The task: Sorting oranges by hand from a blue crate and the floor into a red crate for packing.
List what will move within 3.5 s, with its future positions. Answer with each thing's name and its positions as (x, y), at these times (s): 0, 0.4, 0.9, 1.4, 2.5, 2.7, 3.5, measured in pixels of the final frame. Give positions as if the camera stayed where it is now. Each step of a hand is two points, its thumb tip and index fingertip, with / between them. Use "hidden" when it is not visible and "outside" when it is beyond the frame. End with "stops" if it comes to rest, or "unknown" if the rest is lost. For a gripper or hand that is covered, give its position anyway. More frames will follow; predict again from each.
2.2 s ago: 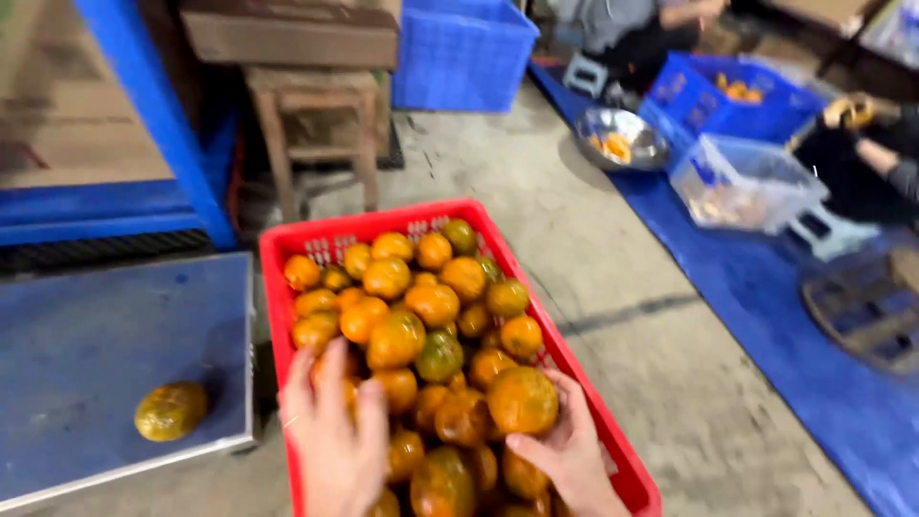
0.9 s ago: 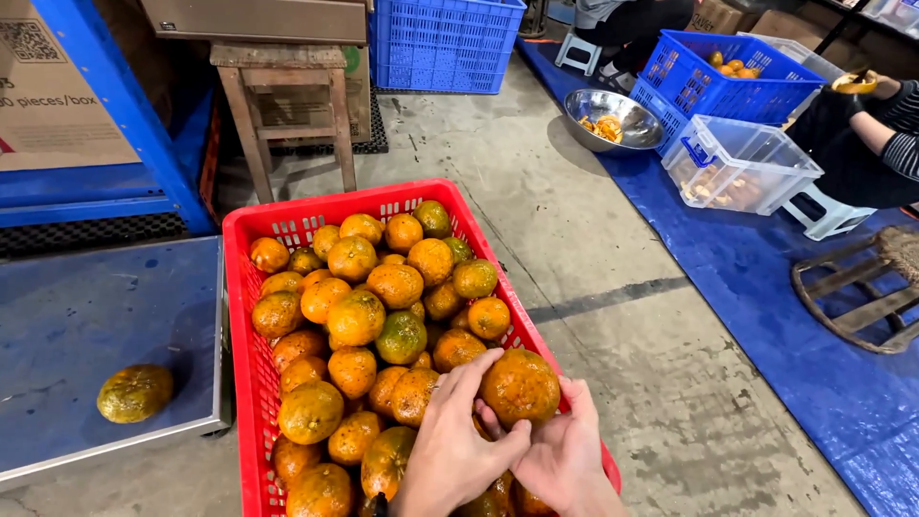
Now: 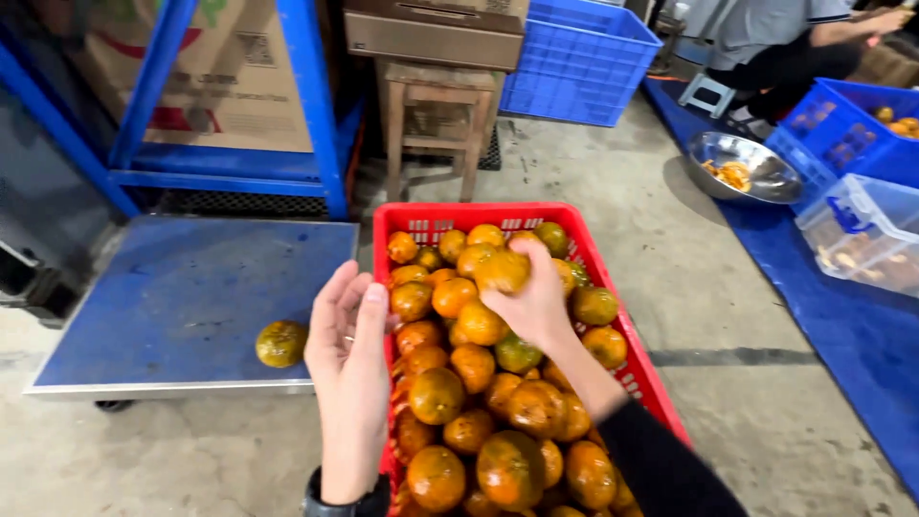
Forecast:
yellow-orange speckled orange: (503, 271) (427, 260) (423, 247) stops
small brownish orange: outside outside outside (681, 498) (569, 377) (567, 372) hidden
large rough orange: (510, 468) (510, 468) (510, 468) (510, 468) hidden hidden (677, 450)
left hand: (376, 294)/(356, 266) (404, 300)/(391, 277) (534, 425)/(511, 377) (500, 401)/(474, 350) (576, 452)/(552, 379) (558, 449)/(542, 384) (636, 407)/(624, 348)
right hand: (489, 293)/(513, 253) (417, 287)/(419, 233) outside/(647, 515) outside/(691, 492) (557, 375)/(592, 393) (535, 373)/(586, 381) (702, 460)/(660, 421)

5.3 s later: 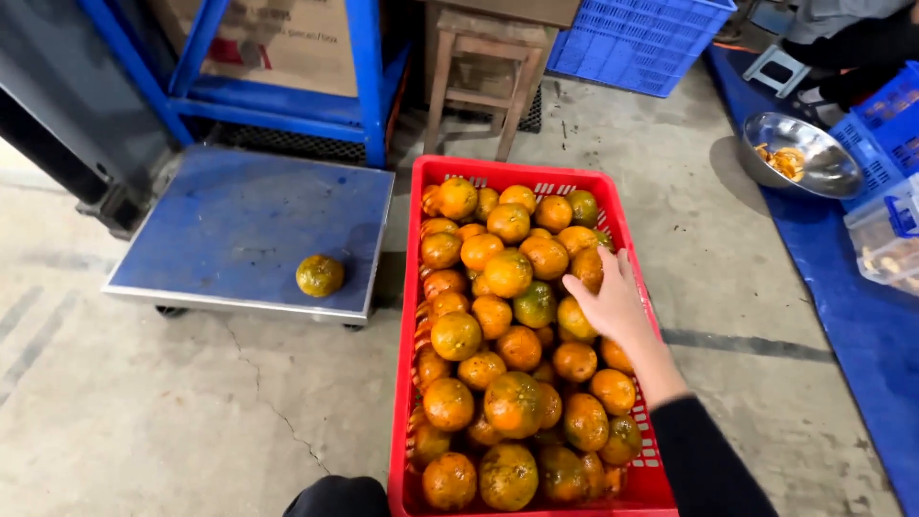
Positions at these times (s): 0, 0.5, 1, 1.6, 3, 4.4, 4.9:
green-patched orange: (514, 404) (550, 419) (672, 445) (576, 374) stops
glossy orange: (448, 404) (457, 413) (543, 350) (521, 371) stops
large olive-tinted orange: (508, 475) (508, 475) (508, 475) (508, 475) (636, 464) (565, 414) (516, 423)
right hand: (561, 282)/(597, 251) (543, 451)/(570, 393) (649, 468)/(685, 425) (622, 420)/(643, 373) (609, 486)/(650, 436) (559, 426)/(573, 385) (621, 439)/(638, 410)

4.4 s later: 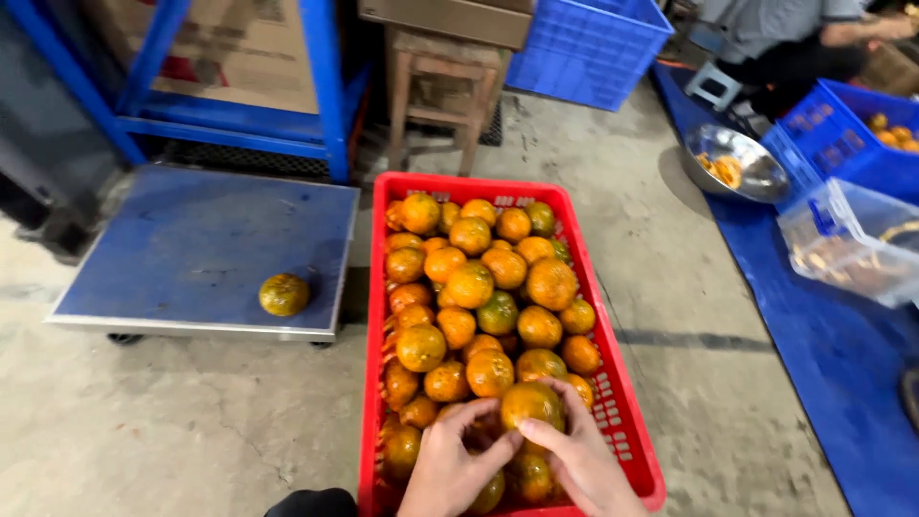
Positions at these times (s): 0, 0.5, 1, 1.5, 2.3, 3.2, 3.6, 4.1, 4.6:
large olive-tinted orange: (531, 408) (485, 419) stops
yellow-green orange: (470, 283) (470, 283) (470, 283) (485, 243) (595, 356) (607, 460) stops
brownish orange: hidden hidden hidden hidden hidden (450, 423) (450, 423) (427, 454) (510, 444)
left hand: (519, 437)/(504, 404) (412, 312)/(396, 288) (411, 310)/(396, 284) (413, 321)/(399, 294) stops
right hand: (525, 419)/(537, 380) (586, 429)/(600, 401) (401, 273)/(408, 240) (485, 253)/(476, 228) (556, 375)/(620, 336) (587, 473)/(633, 448) (455, 483)/(454, 461) (408, 489)/(433, 413) (503, 454)/(514, 412)

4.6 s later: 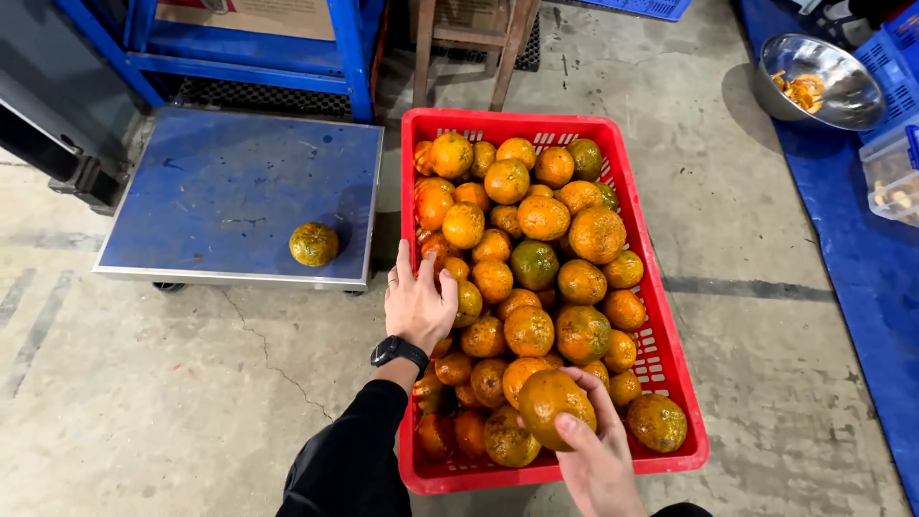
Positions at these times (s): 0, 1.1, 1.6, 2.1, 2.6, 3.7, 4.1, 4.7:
brownish orange: (556, 408) (521, 422) hidden hidden hidden hidden hidden hidden
olive-green orange: (511, 435) (575, 422) (506, 395) (471, 419) hidden hidden hidden hidden
bright orange: (623, 309) (623, 309) (623, 309) (626, 306) (645, 306) (662, 317) (675, 326) (663, 305)
left hand: (444, 275)/(434, 254) (446, 277)/(434, 254) (443, 278)/(432, 252) (447, 277)/(438, 254) (448, 277)/(442, 261) (674, 354)/(692, 297) (668, 363)/(715, 316) (688, 336)/(681, 269)
right hand: (550, 420)/(560, 376) (615, 422)/(550, 401) (493, 419)/(521, 368) (625, 314)/(642, 293) (646, 311)/(649, 308) (656, 356)/(689, 304) (653, 350)/(684, 317) (694, 343)/(688, 303)

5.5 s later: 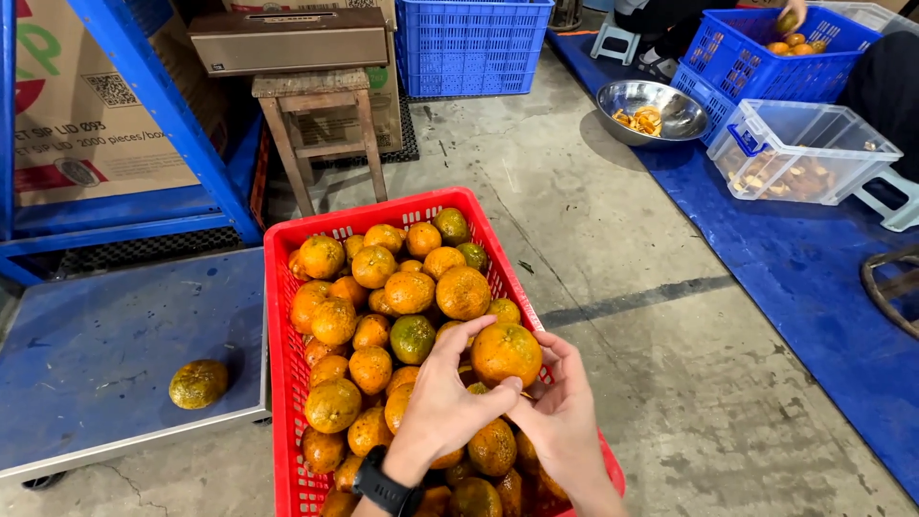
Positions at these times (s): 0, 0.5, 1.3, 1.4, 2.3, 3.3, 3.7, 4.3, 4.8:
bright orange: (505, 355) (519, 357) (527, 367) (520, 364) hidden hidden hidden hidden hidden
dark green orange: (412, 337) (412, 337) (412, 337) (412, 337) (406, 336) (384, 362) (382, 359) (443, 342) (443, 342)
left hand: (511, 383)/(497, 319) (527, 397)/(515, 320) (541, 407)/(518, 320) (527, 406)/(488, 320) (347, 368)/(349, 351) (365, 364)/(371, 332) (364, 360)/(368, 329) (412, 385)/(415, 349) (414, 379)/(425, 348)
right hand: (501, 386)/(531, 338) (515, 394)/(551, 347) (512, 393)/(547, 340) (497, 388)/(538, 338) (406, 355)/(400, 318) (374, 400)/(385, 330) (369, 394)/(390, 323) (485, 252)/(458, 227) (478, 257)/(458, 235)

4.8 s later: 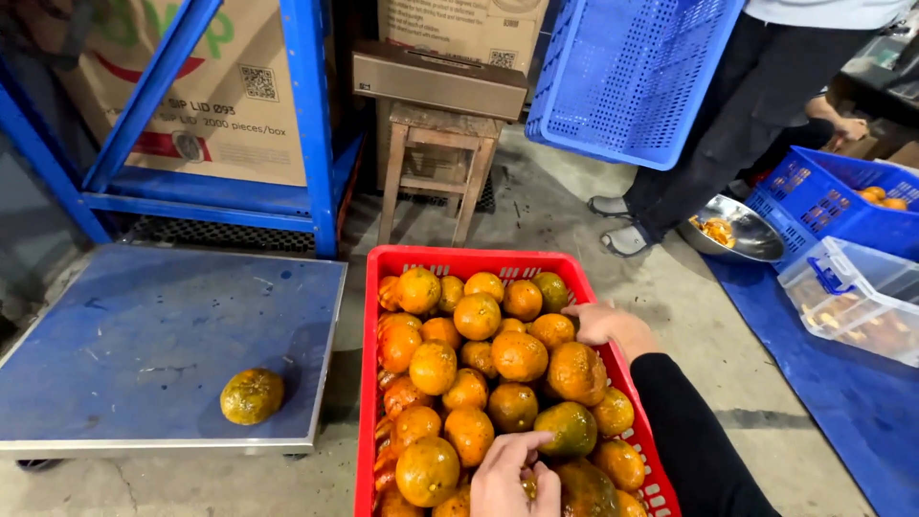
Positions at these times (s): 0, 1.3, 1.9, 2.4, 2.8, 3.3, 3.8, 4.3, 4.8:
mottled green-brown orange: hidden (582, 429) (546, 433) (537, 422) (552, 436) (560, 432) (586, 336) (544, 316) (544, 316)
left hand: (539, 473)/(553, 437) (549, 435)/(554, 404) (528, 431)/(543, 409) (548, 456)/(517, 392) (557, 504)/(549, 415) (572, 492)/(543, 402) (578, 481)/(533, 388) (503, 424)/(457, 381) (468, 430)/(389, 386)
right hand: (587, 339)/(561, 309) (569, 469)/(596, 393) (524, 477)/(579, 392) (550, 475)/(566, 385) (577, 455)/(569, 391) (575, 465)/(588, 394) (572, 357)/(586, 312) (568, 272)/(558, 273) (565, 300)/(534, 277)

